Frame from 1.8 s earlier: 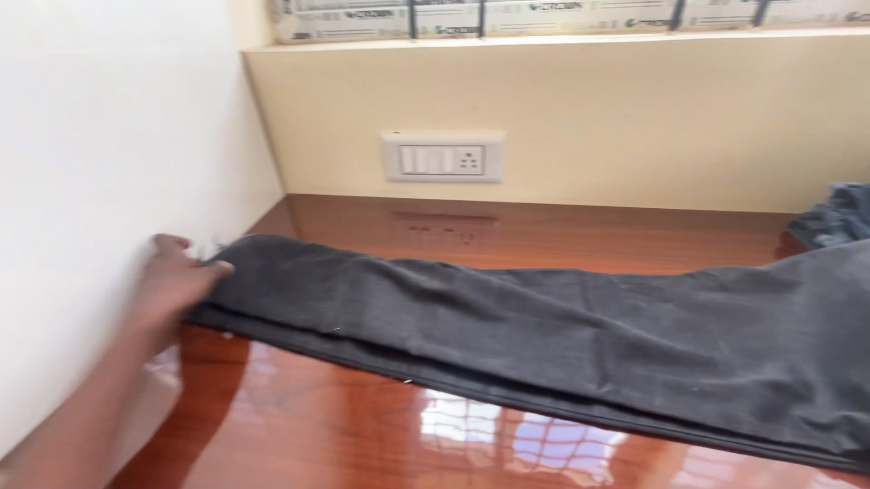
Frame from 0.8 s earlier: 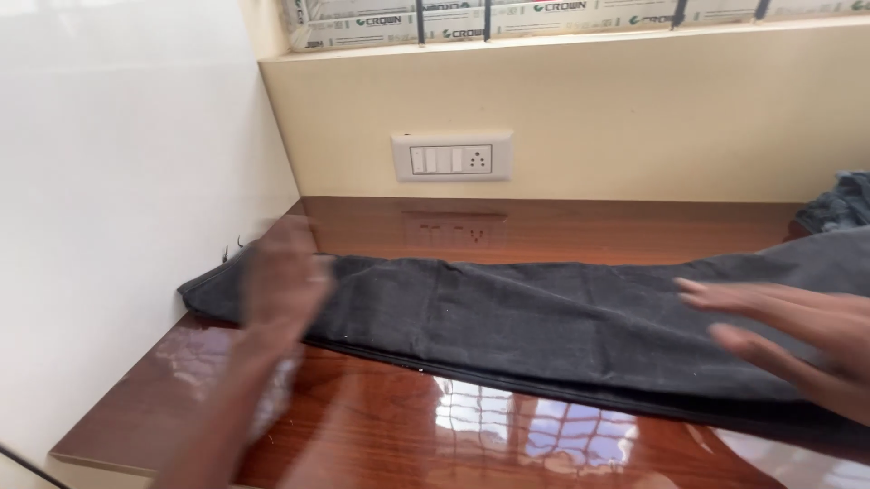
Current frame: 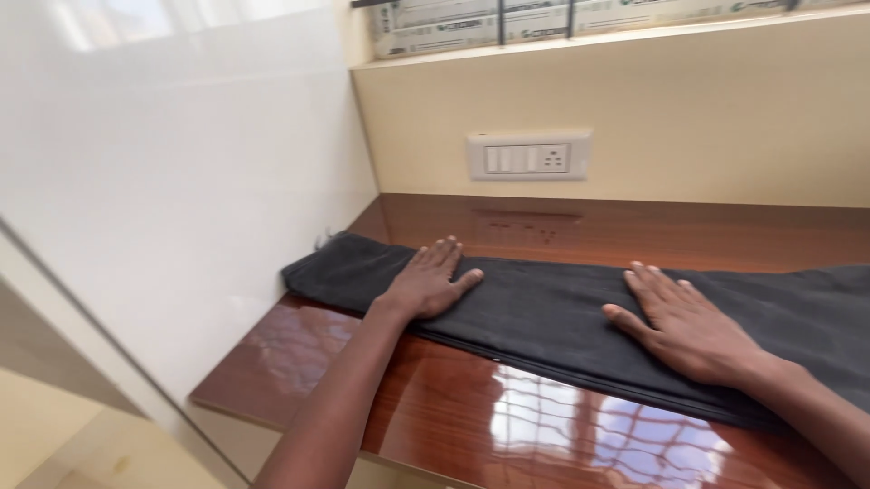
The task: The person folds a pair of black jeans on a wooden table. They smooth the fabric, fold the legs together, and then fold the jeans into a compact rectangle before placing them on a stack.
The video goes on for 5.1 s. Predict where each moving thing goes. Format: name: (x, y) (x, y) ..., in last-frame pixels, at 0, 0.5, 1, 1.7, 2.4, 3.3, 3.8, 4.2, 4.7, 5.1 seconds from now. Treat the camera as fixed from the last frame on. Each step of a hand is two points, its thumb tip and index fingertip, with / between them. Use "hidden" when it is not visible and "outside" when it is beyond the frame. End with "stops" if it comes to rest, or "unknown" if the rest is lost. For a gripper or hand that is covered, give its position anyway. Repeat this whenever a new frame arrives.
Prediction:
black jeans with embroidered pocket: (693, 333) (693, 333) (693, 333) (693, 333) (693, 333) (693, 333) (727, 371) (752, 369) (759, 378) (813, 390)
left hand: (480, 273)/(458, 241) (389, 247)/(355, 227) (470, 291)/(489, 259) (459, 295)/(476, 272) (593, 309)/(573, 263) (348, 261)/(311, 237) (331, 285)/(276, 269) (359, 188)/(316, 164) (725, 249)/(671, 192) (572, 250)/(541, 215)
right hand: (615, 316)/(635, 270) (627, 320)/(642, 272) (673, 313)/(691, 270) outside (701, 315)/(718, 270) (708, 327)/(726, 280) (708, 329)/(727, 281) (710, 321)/(728, 272) (798, 251)/(726, 288) (815, 271)/(832, 253)

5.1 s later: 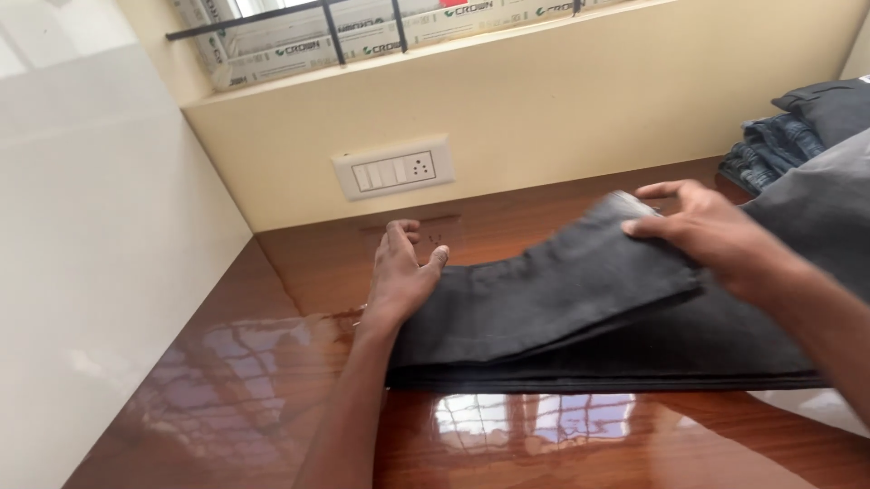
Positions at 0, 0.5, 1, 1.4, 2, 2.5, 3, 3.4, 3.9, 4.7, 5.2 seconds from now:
black jeans with embroidered pocket: (659, 315) (661, 312) (570, 299) (555, 304) (558, 292) (558, 292) (558, 292) (556, 289) (494, 293) (510, 300) (549, 284)
left hand: (446, 251)/(413, 225) (434, 283)/(377, 265) (310, 302)/(247, 294) (351, 286)/(313, 264) (361, 294)/(334, 264) (336, 301)/(316, 275) (319, 301)/(268, 288) (297, 310)/(265, 331) (219, 318)/(151, 308) (613, 195)/(558, 148) (458, 224)/(441, 205)
right hand: (625, 223)/(638, 203) (618, 282)/(649, 240) (474, 290)/(501, 244) (471, 273)/(488, 246) (454, 299)/(466, 250) (373, 310)/(403, 264) (456, 297)/(473, 251) (454, 296)/(471, 248) (393, 293)/(416, 255) (613, 235)/(585, 202) (611, 195)/(614, 144)

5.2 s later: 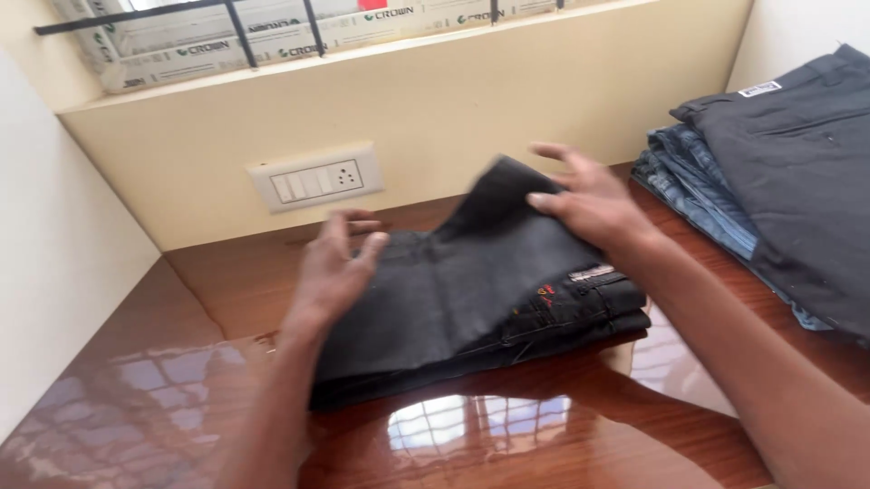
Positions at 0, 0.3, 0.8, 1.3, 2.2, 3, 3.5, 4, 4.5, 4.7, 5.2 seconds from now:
black jeans with embroidered pocket: (469, 299) (484, 296) (479, 303) (479, 303) (479, 303) (493, 302) (439, 211) (443, 308) stops
left hand: (375, 236)/(358, 215) (436, 276)/(417, 247) (463, 293)/(445, 260) (421, 288)/(403, 257) (451, 304)/(430, 267) (387, 277)/(366, 286) (311, 201)/(260, 164) (268, 329)/(291, 291) (421, 287)/(405, 255) (417, 286)/(401, 256) (387, 286)/(370, 259)
right hand: (528, 204)/(531, 152) (568, 230)/(558, 218) (482, 279)/(482, 239) (507, 267)/(519, 225) (519, 285)/(541, 237) (573, 238)/(577, 243) (555, 176)/(559, 167) (610, 274)/(568, 258) (437, 274)/(439, 236) (480, 256)/(493, 217) (581, 341)/(506, 275)

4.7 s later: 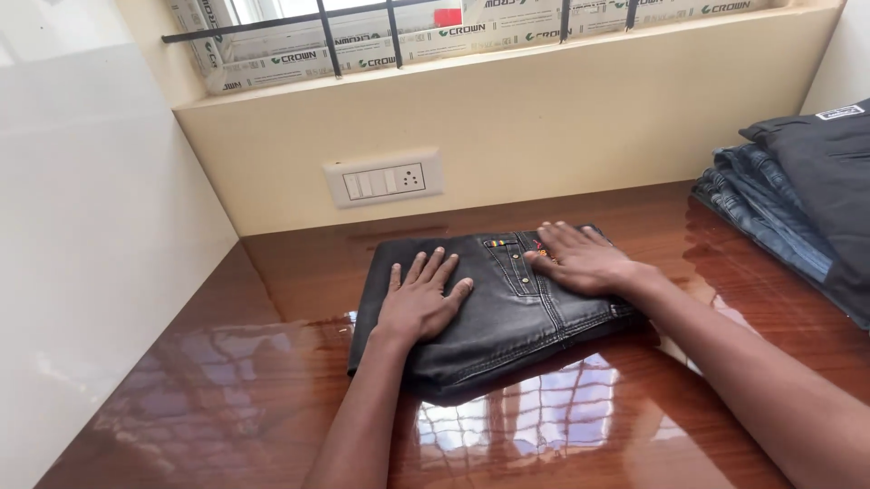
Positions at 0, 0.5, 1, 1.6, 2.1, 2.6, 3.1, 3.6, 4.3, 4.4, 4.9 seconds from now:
black jeans with embroidered pocket: (489, 306) (498, 299) (504, 293) (523, 304) (523, 304) (523, 304) (523, 304) (493, 299) (215, 300) (205, 303) (217, 310)
left hand: (466, 284)/(451, 254) (438, 280)/(422, 254) (427, 282)/(399, 267) (491, 294)/(471, 257) (497, 296)/(477, 260) (506, 308)/(500, 271) (527, 318)/(506, 274) (500, 330)/(487, 284) (251, 313)/(260, 284) (239, 315)/(252, 284) (254, 301)/(253, 278)
right hand: (530, 260)/(543, 225) (631, 351)/(556, 280) (565, 247)/(589, 237) (481, 307)/(482, 266) (517, 248)/(522, 217) (510, 339)/(514, 281) (536, 296)/(535, 252) (500, 299)/(500, 256) (257, 299)/(278, 263) (254, 300)/(276, 264) (283, 310)/(305, 260)

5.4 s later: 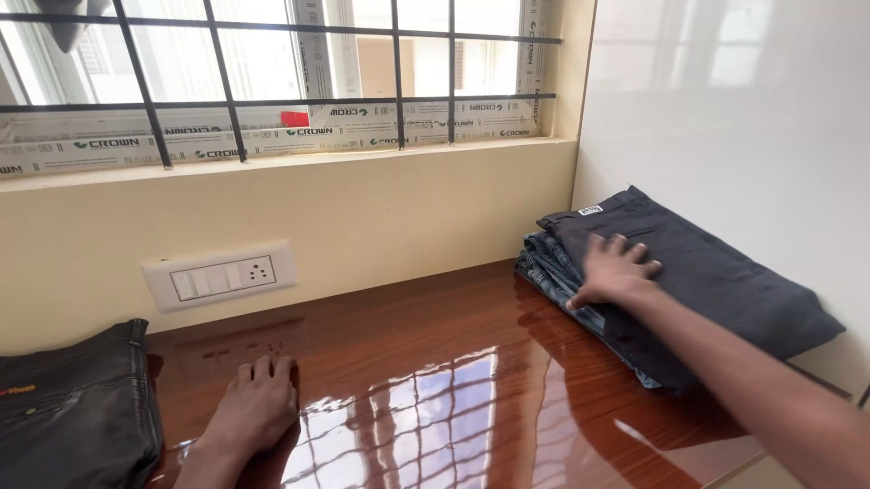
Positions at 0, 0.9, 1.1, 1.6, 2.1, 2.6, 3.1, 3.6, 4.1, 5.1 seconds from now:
dark trousers with white label: (693, 285) (708, 277) (711, 278) (703, 264) (460, 303) (386, 373) (383, 368) (405, 339) (462, 333) (446, 365)
left hand: (289, 390)/(285, 362) (309, 380)/(304, 358) (313, 380)/(305, 357) (311, 380)/(305, 358) (249, 356)/(254, 350) (173, 357)/(221, 345) (209, 356)/(233, 345) (280, 360)/(221, 362) (171, 328)/(119, 298) (381, 374)/(402, 330)
right hand: (568, 305)/(602, 233) (621, 276)/(635, 248) (621, 270)/(629, 252) (622, 265)/(627, 251) (437, 299)/(446, 300) (287, 439)/(308, 371) (286, 421)/(307, 369) (406, 255)/(413, 276) (600, 212)/(606, 204) (418, 327)/(424, 296)

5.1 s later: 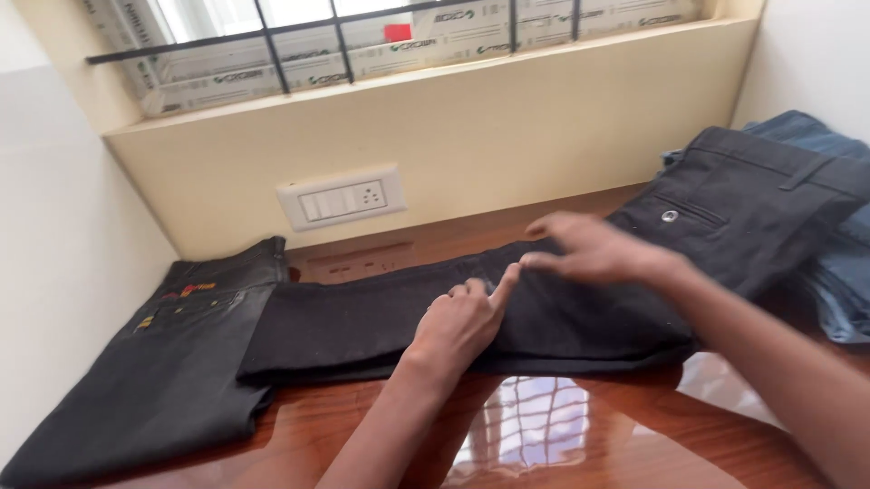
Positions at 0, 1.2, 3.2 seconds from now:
dark trousers with white label: (557, 306) (503, 304) (557, 328)
left hand: (485, 308)/(509, 265) (275, 303)/(256, 286) (72, 485)/(104, 438)
right hand: (527, 263)/(534, 230) (596, 229)/(608, 212) unknown

